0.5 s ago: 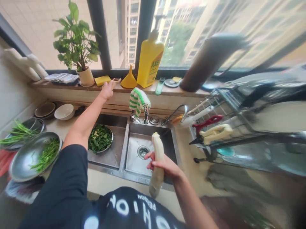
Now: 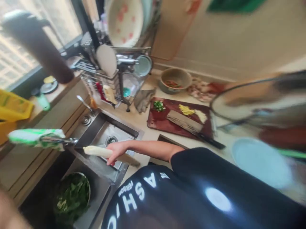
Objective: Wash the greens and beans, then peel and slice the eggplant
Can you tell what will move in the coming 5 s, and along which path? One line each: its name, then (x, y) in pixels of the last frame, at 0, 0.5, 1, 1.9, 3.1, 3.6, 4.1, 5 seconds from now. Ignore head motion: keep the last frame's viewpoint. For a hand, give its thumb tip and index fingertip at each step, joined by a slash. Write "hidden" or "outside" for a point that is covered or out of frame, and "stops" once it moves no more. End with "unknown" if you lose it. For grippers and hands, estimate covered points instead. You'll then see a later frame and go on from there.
long white peeled vegetable: (110, 154) (120, 164) (106, 152) (92, 218) outside outside outside outside
black-handled steel cleaver: (187, 124) (187, 124) (187, 124) (142, 119) (85, 204) outside outside outside
right hand: (108, 168)/(109, 161) (102, 167)/(100, 161) (208, 138)/(204, 131) (153, 160)/(153, 157) (118, 197)/(103, 192) outside outside outside

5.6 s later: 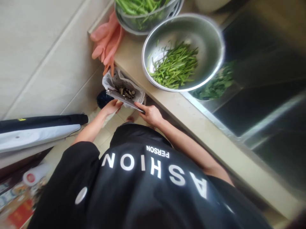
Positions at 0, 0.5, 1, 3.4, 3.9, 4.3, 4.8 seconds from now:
long white peeled vegetable: (112, 112) (116, 104) (124, 93) outside outside outside outside
black-handled steel cleaver: (124, 101) (125, 101) (135, 103) outside outside outside outside
left hand: (125, 101)/(120, 106) (120, 105)/(117, 102) (129, 97)/(122, 91) outside outside outside outside
right hand: (140, 113)/(136, 103) (140, 112)/(137, 103) (147, 109)/(139, 101) outside outside outside outside

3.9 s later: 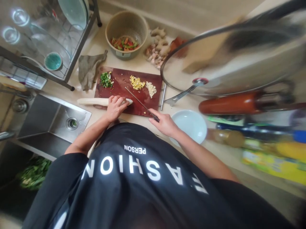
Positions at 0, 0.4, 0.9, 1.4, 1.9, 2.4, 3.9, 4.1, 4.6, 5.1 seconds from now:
black-handled steel cleaver: (141, 103) (139, 108) (134, 105) (139, 109) (137, 106) (139, 109) (133, 105) (135, 103) (137, 108) (134, 102)
right hand: (150, 118)/(148, 109) (154, 123)/(148, 114) (149, 118)/(144, 111) (155, 123)/(149, 115) (153, 120)/(146, 112) (155, 122)/(148, 115) (149, 119)/(143, 112) (147, 116)/(142, 109) (154, 122)/(146, 114) (146, 116)/(140, 109)

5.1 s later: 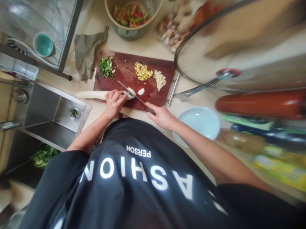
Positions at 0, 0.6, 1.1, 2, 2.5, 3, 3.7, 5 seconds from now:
black-handled steel cleaver: (136, 97) (132, 99) (135, 103) (140, 92) (151, 101) (135, 99) (133, 94) (132, 93)
left hand: (126, 100)/(126, 96) (126, 99)/(126, 97) (125, 98)/(125, 97) (126, 95)/(124, 93) (120, 93)/(122, 90) (124, 98)/(123, 95) stops
right hand: (149, 113)/(143, 104) (149, 116)/(142, 107) (154, 122)/(147, 112) (154, 113)/(150, 102) (166, 119)/(160, 110) (153, 118)/(146, 108) (145, 112)/(140, 102) (145, 112)/(140, 101)

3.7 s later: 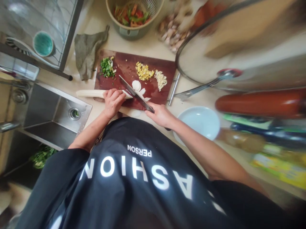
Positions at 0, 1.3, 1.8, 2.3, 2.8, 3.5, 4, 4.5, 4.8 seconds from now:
black-handled steel cleaver: (135, 94) (134, 93) (131, 94) (130, 97) (135, 93) (137, 101) (137, 97) (131, 97) (132, 93)
right hand: (147, 111)/(141, 102) (147, 111)/(142, 101) (144, 112)/(139, 102) (145, 115)/(140, 105) (147, 110)/(142, 101) (154, 119)/(148, 108) (151, 115)/(146, 106) (146, 113)/(141, 103) (145, 110)/(141, 107)

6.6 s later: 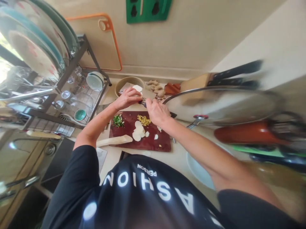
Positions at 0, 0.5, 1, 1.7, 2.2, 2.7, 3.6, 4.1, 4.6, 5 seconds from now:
black-handled steel cleaver: (141, 94) (137, 96) (166, 120) (173, 154) (157, 147) (145, 103) (158, 99) (166, 113) (169, 117) (154, 131)
first bunch of white vegetable slices: (137, 88) (133, 90) (130, 92) (130, 92) (130, 92) hidden hidden hidden hidden hidden
second bunch of white vegetable slices: (139, 131) (139, 131) (139, 131) (140, 132) (146, 135) (135, 91) (132, 93) stops
left hand: (138, 102)/(140, 101) (132, 88)/(134, 89) (135, 116)/(136, 109) (135, 140)/(142, 124) (141, 142)/(144, 129) (133, 98)/(133, 86) (146, 133)/(143, 136) (149, 160)/(148, 161) (131, 106)/(133, 105) (132, 119)/(132, 116)
right hand: (152, 107)/(148, 104) (150, 107)/(146, 106) (176, 145)/(178, 149) (181, 171)/(186, 178) (165, 160)/(169, 161) (145, 112)/(151, 114) (162, 118)/(167, 121) (171, 133)/(176, 137) (176, 139)/(181, 144) (163, 148)/(165, 147)

